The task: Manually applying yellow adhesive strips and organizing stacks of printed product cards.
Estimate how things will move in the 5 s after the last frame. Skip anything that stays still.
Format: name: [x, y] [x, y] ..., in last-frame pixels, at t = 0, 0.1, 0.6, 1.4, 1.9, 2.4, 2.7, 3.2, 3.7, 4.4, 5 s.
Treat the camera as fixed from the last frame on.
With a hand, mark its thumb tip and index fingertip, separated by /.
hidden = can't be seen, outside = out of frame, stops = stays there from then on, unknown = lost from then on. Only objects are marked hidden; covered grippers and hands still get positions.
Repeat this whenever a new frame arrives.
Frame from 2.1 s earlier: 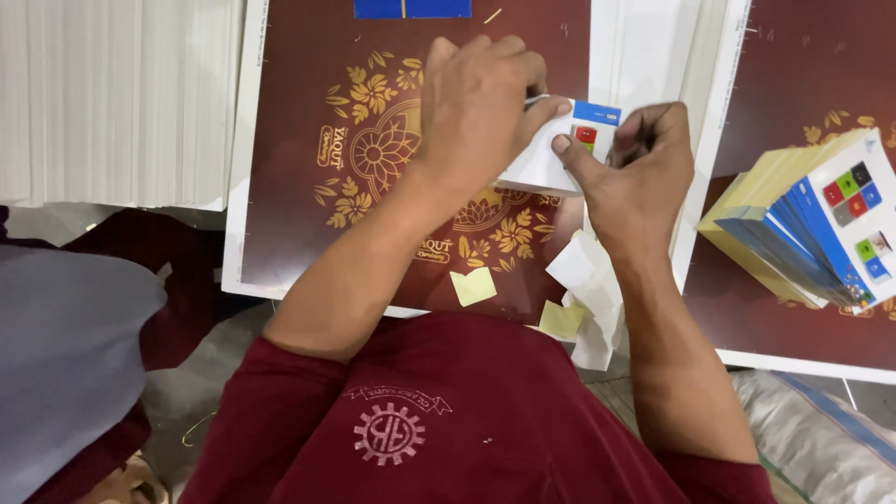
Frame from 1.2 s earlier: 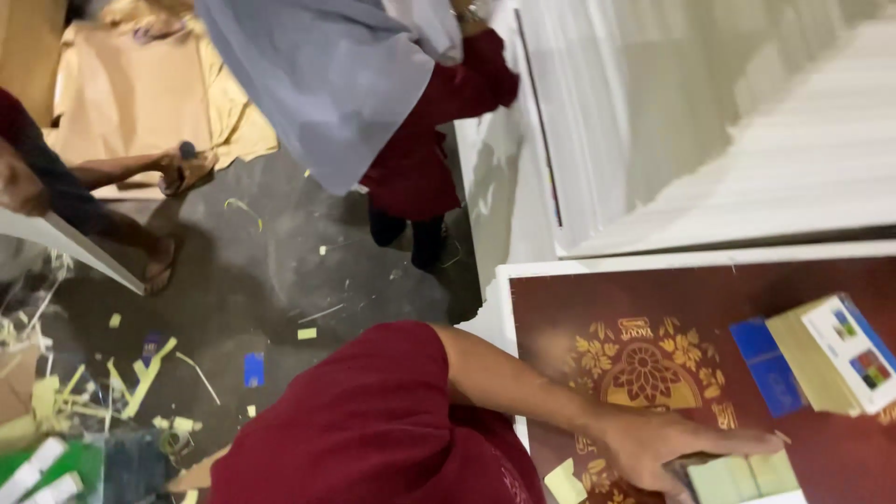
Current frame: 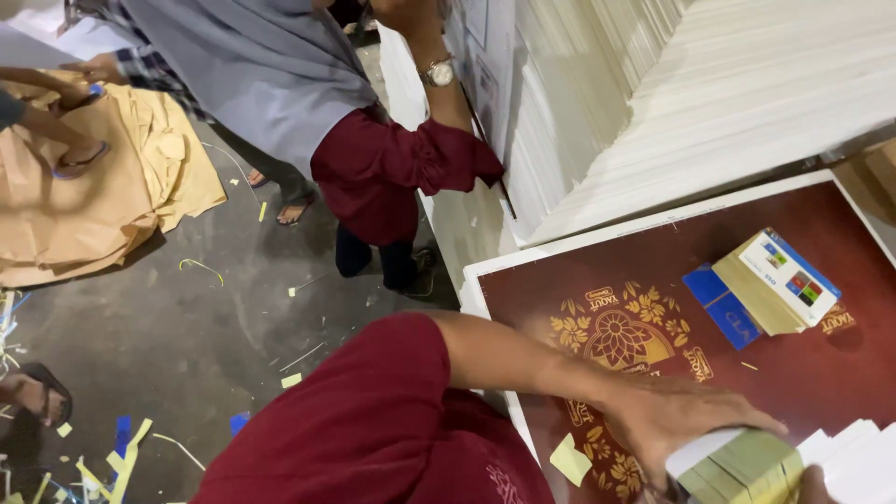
card stack wrapped with a white band: [739, 469] [721, 470] [695, 449] [705, 377] [647, 289] [686, 304] [759, 363] stops
left hand: outside/[781, 438] outside/[763, 427] [637, 491]/[726, 420] [656, 379]/[694, 312] [628, 271]/[621, 264] [658, 264]/[664, 230] [746, 359]/[789, 321] outside outside outside outside
right hand: [763, 503]/[841, 451] [722, 481]/[803, 427] [640, 481]/[760, 438] [704, 383]/[776, 325] [676, 281]/[698, 260] [720, 324]/[770, 325] [702, 463]/[745, 452] outside outside outside outside

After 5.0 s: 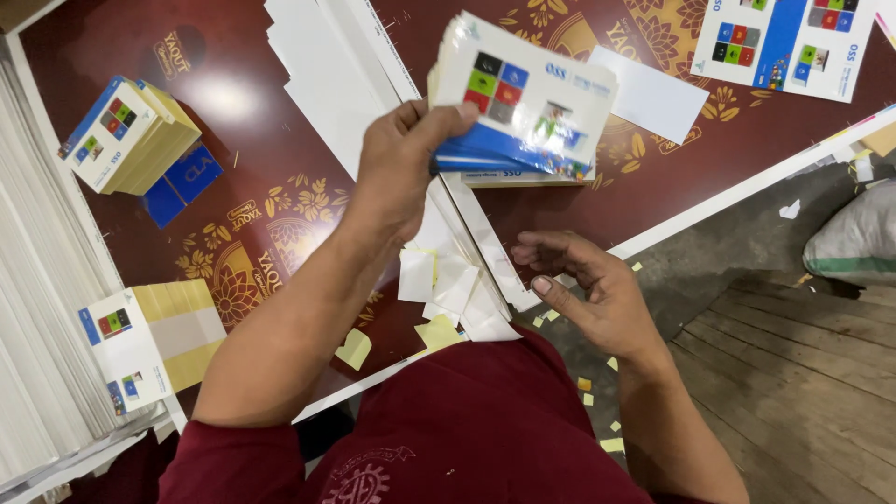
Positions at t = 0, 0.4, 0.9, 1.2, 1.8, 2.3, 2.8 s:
fanned stack of blue-edged cards: [521, 101] [479, 18] [497, 15] outside [510, 11] stops
bunch of white and yellow paper scraps: [445, 294] [445, 294] [445, 294] [445, 294] [445, 294] [415, 289] [404, 286]
left hand: [465, 114]/[461, 116] outside outside/[453, 11] outside/[443, 3] [413, 255]/[387, 209] [375, 346]/[357, 316] [364, 333]/[337, 311]
right hand: [535, 283]/[527, 239] [535, 292]/[525, 245] [535, 297]/[523, 248] [524, 307]/[515, 261] [454, 313]/[419, 258] [423, 329]/[393, 293] [401, 321]/[374, 263]

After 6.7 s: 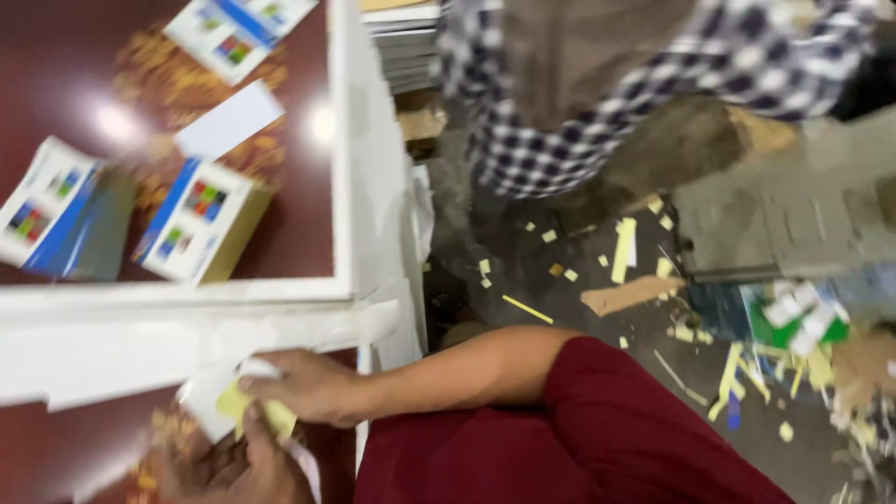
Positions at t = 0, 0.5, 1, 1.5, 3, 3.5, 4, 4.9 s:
bunch of white and yellow paper scraps: [241, 402] [223, 402] [267, 66] [96, 241] stops
long yellow adhesive strip: hidden hidden hidden hidden hidden hidden [139, 457] [124, 501]
left hand: [246, 414]/[188, 426] [199, 434]/[166, 431] outside outside [301, 438]/[285, 428] [248, 419]/[230, 417] [232, 429]/[201, 434] outside
right hand: [239, 388]/[238, 371] [220, 390]/[228, 358] [287, 47]/[284, 5] [213, 221]/[199, 201] unknown

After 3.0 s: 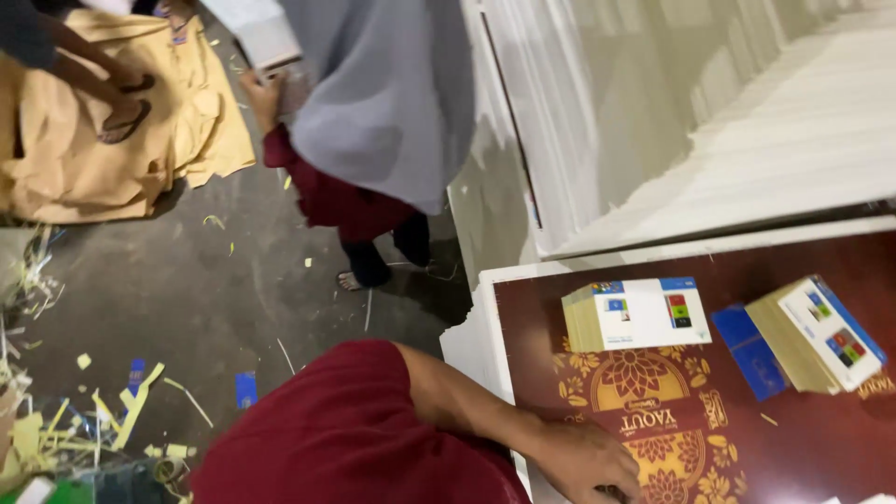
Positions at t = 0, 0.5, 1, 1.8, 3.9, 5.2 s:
long yellow adhesive strip: hidden hidden [760, 467] [750, 437] [734, 454] [686, 430]
left hand: outside [663, 481]/[677, 463] [679, 488]/[708, 484] [726, 457]/[767, 450] [713, 501]/[756, 454] [835, 363]/[887, 354]

